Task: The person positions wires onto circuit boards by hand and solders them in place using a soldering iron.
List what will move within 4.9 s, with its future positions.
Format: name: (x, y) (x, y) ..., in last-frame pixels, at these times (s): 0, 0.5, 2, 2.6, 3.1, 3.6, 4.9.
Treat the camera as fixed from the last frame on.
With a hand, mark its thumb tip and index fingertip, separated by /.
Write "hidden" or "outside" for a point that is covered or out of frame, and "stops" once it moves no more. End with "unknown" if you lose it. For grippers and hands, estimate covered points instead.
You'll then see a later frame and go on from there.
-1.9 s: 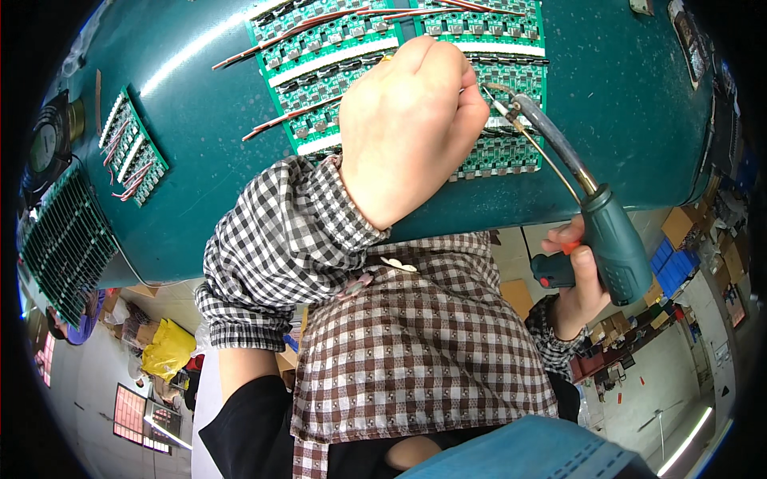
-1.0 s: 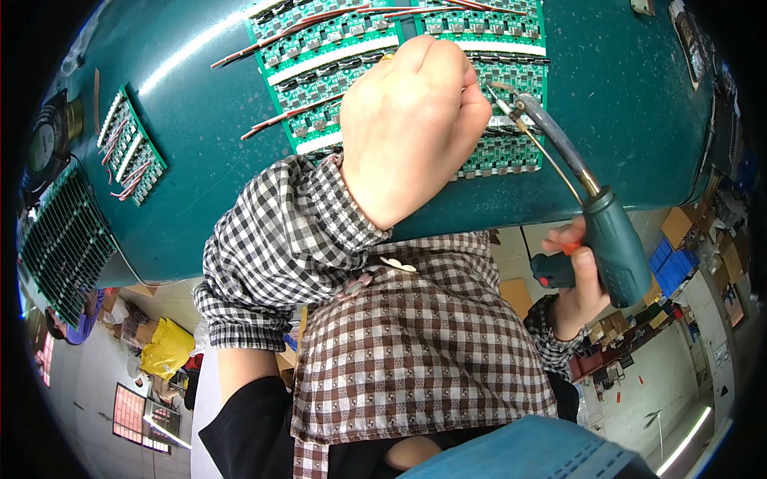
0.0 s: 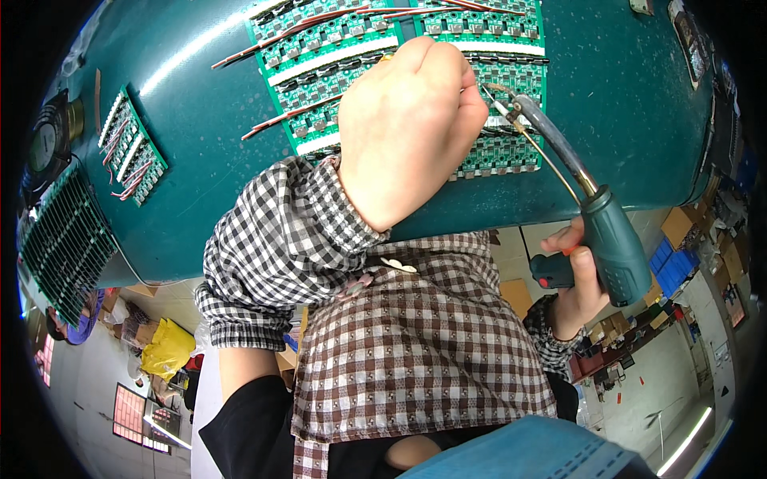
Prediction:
green soldering gun: (603, 214) (601, 213) (603, 213) (606, 217) (619, 211) (640, 191) (637, 208)
red, white and black wire: hidden hidden hidden (465, 88) (461, 85) (418, 94) hidden
right hand: (572, 253)/(581, 214) (575, 250)/(577, 212) (579, 250)/(578, 212) (578, 251)/(580, 213) (595, 247)/(589, 209) (626, 222)/(613, 192) (621, 235)/(608, 199)

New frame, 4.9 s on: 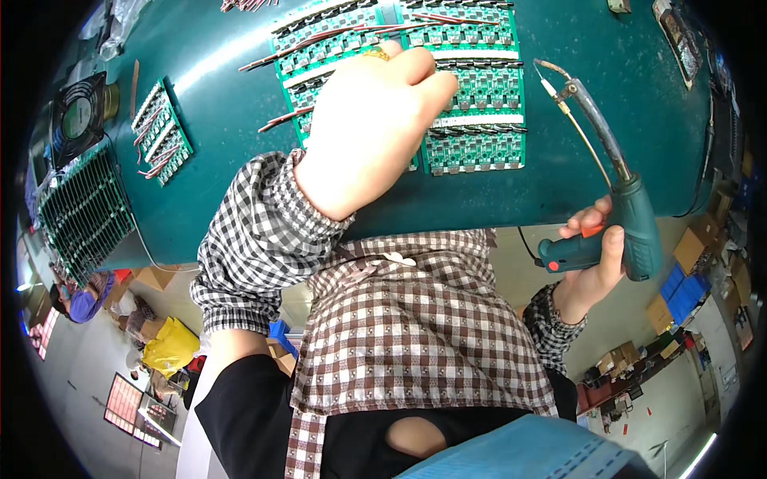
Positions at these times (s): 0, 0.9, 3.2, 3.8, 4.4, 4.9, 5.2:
green soldering gun: (630, 201) (624, 211) (598, 206) (601, 206) (733, 206) (674, 188) (623, 204)
red, white and black wire: hidden (455, 96) hidden hidden (428, 103) (441, 91) (453, 94)
left hand: (429, 93)/(435, 85) (460, 92)/(458, 85) unknown
right hand: (615, 228)/(603, 197) (607, 245)/(600, 209) (574, 237)/(576, 208) (575, 239)/(578, 214) (726, 187)/(723, 172) (669, 213)/(651, 178) (611, 237)/(600, 205)

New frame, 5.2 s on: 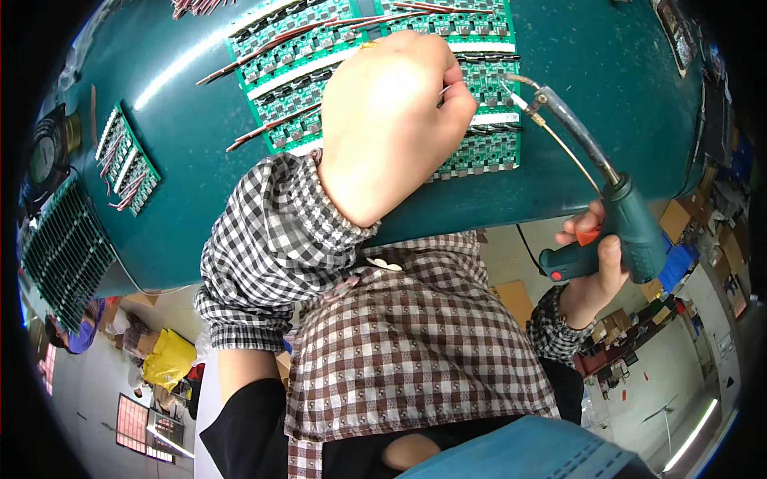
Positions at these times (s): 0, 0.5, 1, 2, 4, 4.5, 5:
green soldering gun: (622, 201) (609, 204) (599, 203) stops
right hand: (610, 236)/(597, 199) (595, 240)/(585, 202) (579, 240)/(577, 201) (574, 236)/(574, 198) (576, 244)/(576, 203) (566, 244)/(577, 201) (570, 243)/(572, 203)

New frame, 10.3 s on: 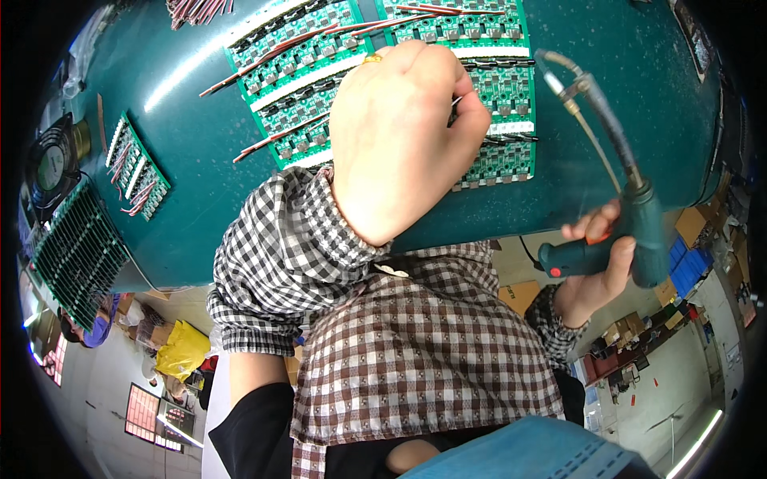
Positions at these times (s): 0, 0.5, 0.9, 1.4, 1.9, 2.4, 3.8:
green soldering gun: (640, 206) (619, 118) (652, 144) (647, 142) (647, 140) (646, 141) (668, 204)
red, white and black wire: hidden hidden hidden hidden hidden outside (487, 72)
left hand: (456, 95)/(454, 92) (445, 99)/(442, 96) (388, 70)/(387, 43) outside outside outside (460, 81)/(453, 73)
right hand: (629, 243)/(613, 196) (631, 165)/(584, 124) (658, 187)/(619, 145) (655, 174)/(618, 148) (651, 173)/(619, 147) (649, 172)/(617, 148) (669, 237)/(642, 202)

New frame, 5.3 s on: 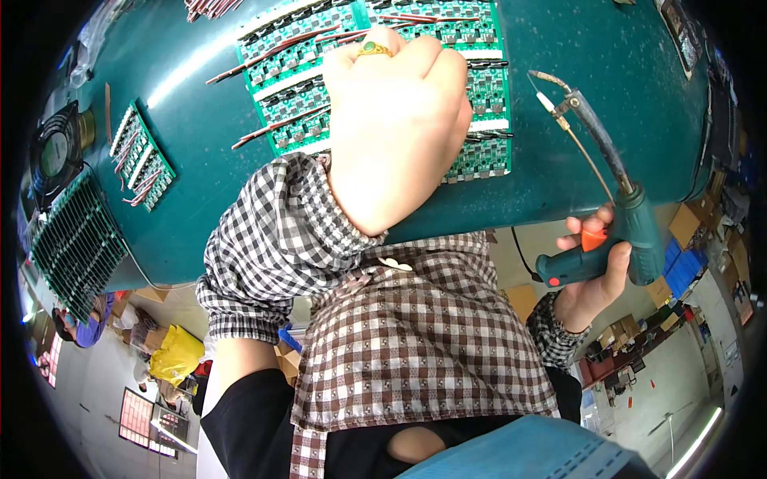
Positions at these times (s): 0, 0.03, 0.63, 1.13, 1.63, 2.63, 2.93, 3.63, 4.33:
green soldering gun: (630, 207) (630, 207) (613, 215) (595, 215) stops
right hand: (627, 246)/(603, 204) (627, 247)/(603, 205) (590, 253)/(588, 213) (567, 252)/(577, 212) stops

